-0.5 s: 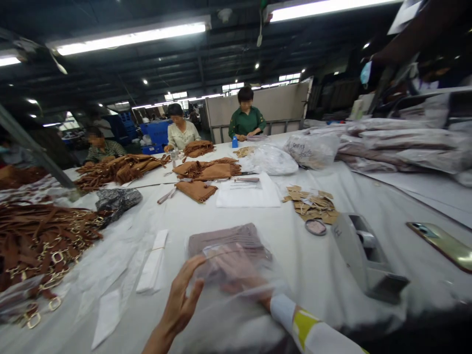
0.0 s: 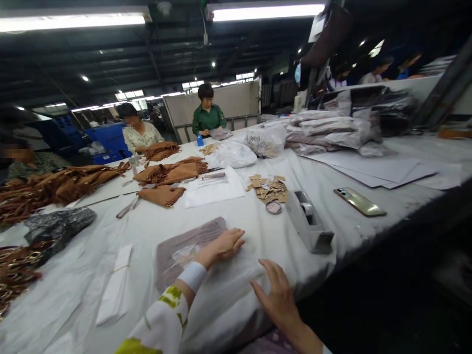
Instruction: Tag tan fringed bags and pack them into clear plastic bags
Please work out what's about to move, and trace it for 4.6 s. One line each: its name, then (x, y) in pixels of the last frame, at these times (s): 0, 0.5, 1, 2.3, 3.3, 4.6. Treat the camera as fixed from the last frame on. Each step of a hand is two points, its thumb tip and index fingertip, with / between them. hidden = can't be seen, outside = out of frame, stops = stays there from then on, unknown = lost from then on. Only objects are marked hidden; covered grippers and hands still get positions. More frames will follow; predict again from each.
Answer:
clear plastic bag containing a tan fringed bag: (201, 261) (201, 261) (201, 261) (195, 277) (197, 278) (195, 282)
left hand: (244, 242)/(246, 236) (247, 250)/(245, 237) (246, 281)/(242, 252) (154, 334)/(165, 330) (149, 305)/(152, 320) (224, 302)/(220, 273)
right hand: (258, 282)/(257, 265) (263, 280)/(256, 285) (259, 306)/(252, 295) (244, 284)/(237, 284) (239, 258)/(244, 266) (222, 289)/(211, 273)

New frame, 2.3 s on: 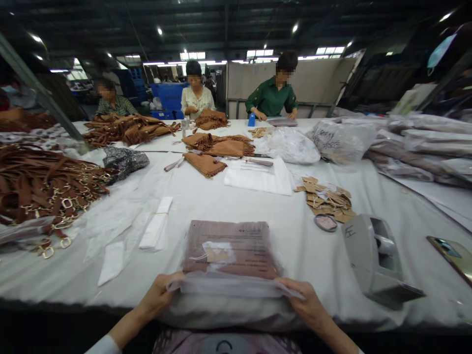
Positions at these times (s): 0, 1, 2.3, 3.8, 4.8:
left hand: (183, 283)/(191, 284) (181, 257)/(180, 269) (252, 294)/(256, 267) (252, 297)/(255, 271) (253, 295)/(253, 264)
right hand: (280, 290)/(268, 284) (276, 260)/(277, 269) (251, 280)/(244, 260) (411, 310)/(404, 318) (271, 258)/(270, 266)

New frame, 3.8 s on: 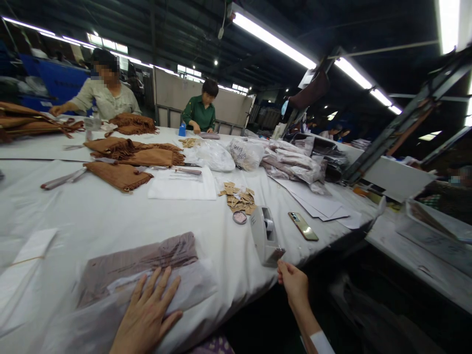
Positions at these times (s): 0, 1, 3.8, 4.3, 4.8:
right hand: (277, 258)/(276, 265) (193, 259)/(192, 267) (277, 257)/(278, 267) (218, 257)/(221, 261) (85, 302)/(92, 307)

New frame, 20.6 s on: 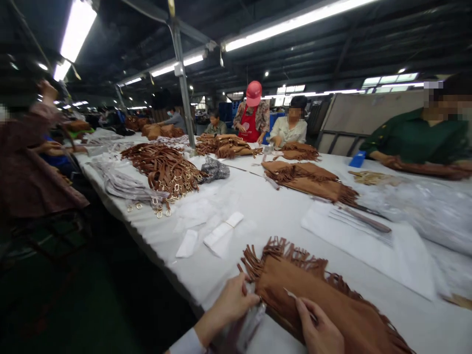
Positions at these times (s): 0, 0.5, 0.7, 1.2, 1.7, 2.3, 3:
tan fringed bag with wrapped strap: (319, 305) (320, 318) (319, 318) (314, 312) (307, 307) stops
kraft paper hang tag with white string: hidden outside outside outside outside (270, 333) (271, 324)
left hand: (256, 300)/(252, 288) (256, 276)/(254, 293) (257, 281)/(254, 294) (251, 287)/(249, 293) (251, 295)/(252, 293) (251, 286)/(246, 293) (248, 261)/(249, 268)

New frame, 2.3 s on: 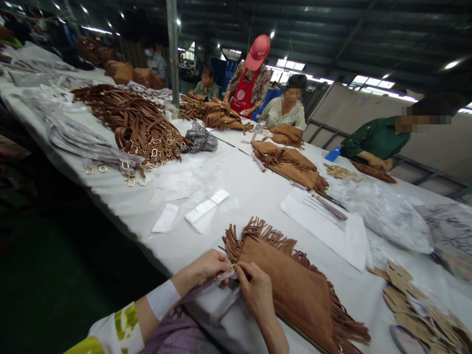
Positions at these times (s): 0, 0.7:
left hand: (236, 264)/(230, 269) (237, 242)/(235, 247)
right hand: (238, 265)/(234, 268) (240, 253)/(237, 261)

